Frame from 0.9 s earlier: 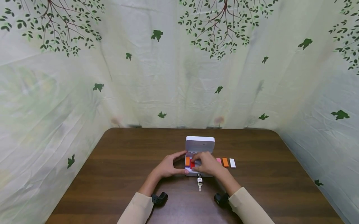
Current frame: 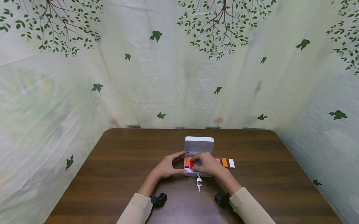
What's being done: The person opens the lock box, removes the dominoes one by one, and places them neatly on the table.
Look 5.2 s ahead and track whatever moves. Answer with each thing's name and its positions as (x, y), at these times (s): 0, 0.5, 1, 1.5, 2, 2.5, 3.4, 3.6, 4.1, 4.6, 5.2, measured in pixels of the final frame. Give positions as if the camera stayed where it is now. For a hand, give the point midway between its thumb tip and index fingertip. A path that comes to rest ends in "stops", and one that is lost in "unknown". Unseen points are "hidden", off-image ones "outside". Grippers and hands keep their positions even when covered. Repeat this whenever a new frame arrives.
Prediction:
red domino: (191, 164) (194, 164) (195, 164) (199, 162) (201, 162) (208, 160) (217, 160) (219, 159) (225, 159) (232, 160) (237, 162)
right hand: (186, 165) (188, 166) (190, 166) (193, 164) (196, 162) (202, 160) (210, 160) (212, 160) (219, 160) (226, 161) (230, 162)

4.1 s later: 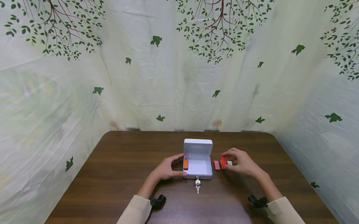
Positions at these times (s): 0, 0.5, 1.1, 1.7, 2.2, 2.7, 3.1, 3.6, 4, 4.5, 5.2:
red domino: (224, 161) (231, 162) (235, 164) stops
right hand: (217, 161) (224, 163) (229, 164) (230, 165) (230, 166) (230, 166) (230, 164) (227, 158) (225, 157) (219, 157) (208, 157)

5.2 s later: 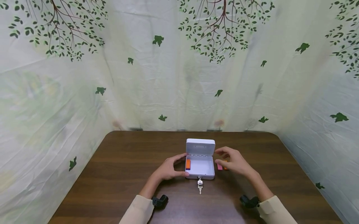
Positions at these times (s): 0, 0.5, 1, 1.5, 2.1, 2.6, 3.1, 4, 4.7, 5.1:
right hand: (210, 157) (204, 158) (196, 159) (190, 161) (187, 162) (184, 164) (183, 166) (184, 166) stops

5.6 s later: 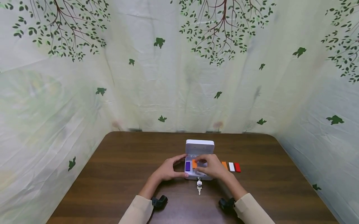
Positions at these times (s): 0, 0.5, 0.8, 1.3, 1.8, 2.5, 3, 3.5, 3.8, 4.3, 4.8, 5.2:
orange domino: (194, 164) (197, 162) (202, 161) (208, 161) (214, 160) (222, 159) (228, 159) (234, 159) (238, 162) (243, 164) (245, 166) (245, 166)
right hand: (190, 165) (193, 164) (197, 162) (203, 162) (209, 162) (217, 161) (223, 161) (229, 161) (233, 163) (237, 165) (239, 167) (239, 167)

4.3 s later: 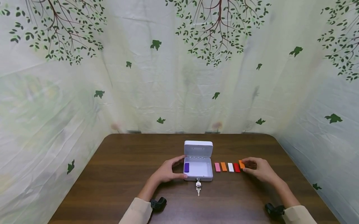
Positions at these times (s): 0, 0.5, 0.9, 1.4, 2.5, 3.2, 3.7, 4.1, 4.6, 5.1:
right hand: (236, 165) (238, 167) (238, 168) (239, 168) (224, 161) (208, 160) (200, 161) (195, 162) (190, 162) (188, 163)

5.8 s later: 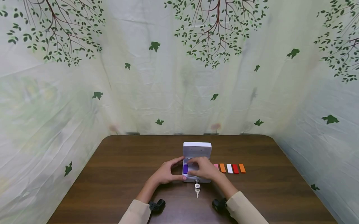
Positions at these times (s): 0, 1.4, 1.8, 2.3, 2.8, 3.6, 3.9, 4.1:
purple domino: (186, 169) (188, 169) (192, 167) (199, 166) (207, 165) (219, 162) (223, 162) (225, 162)
right hand: (183, 168) (184, 169) (188, 168) (194, 168) (202, 166) (215, 163) (219, 163) (221, 163)

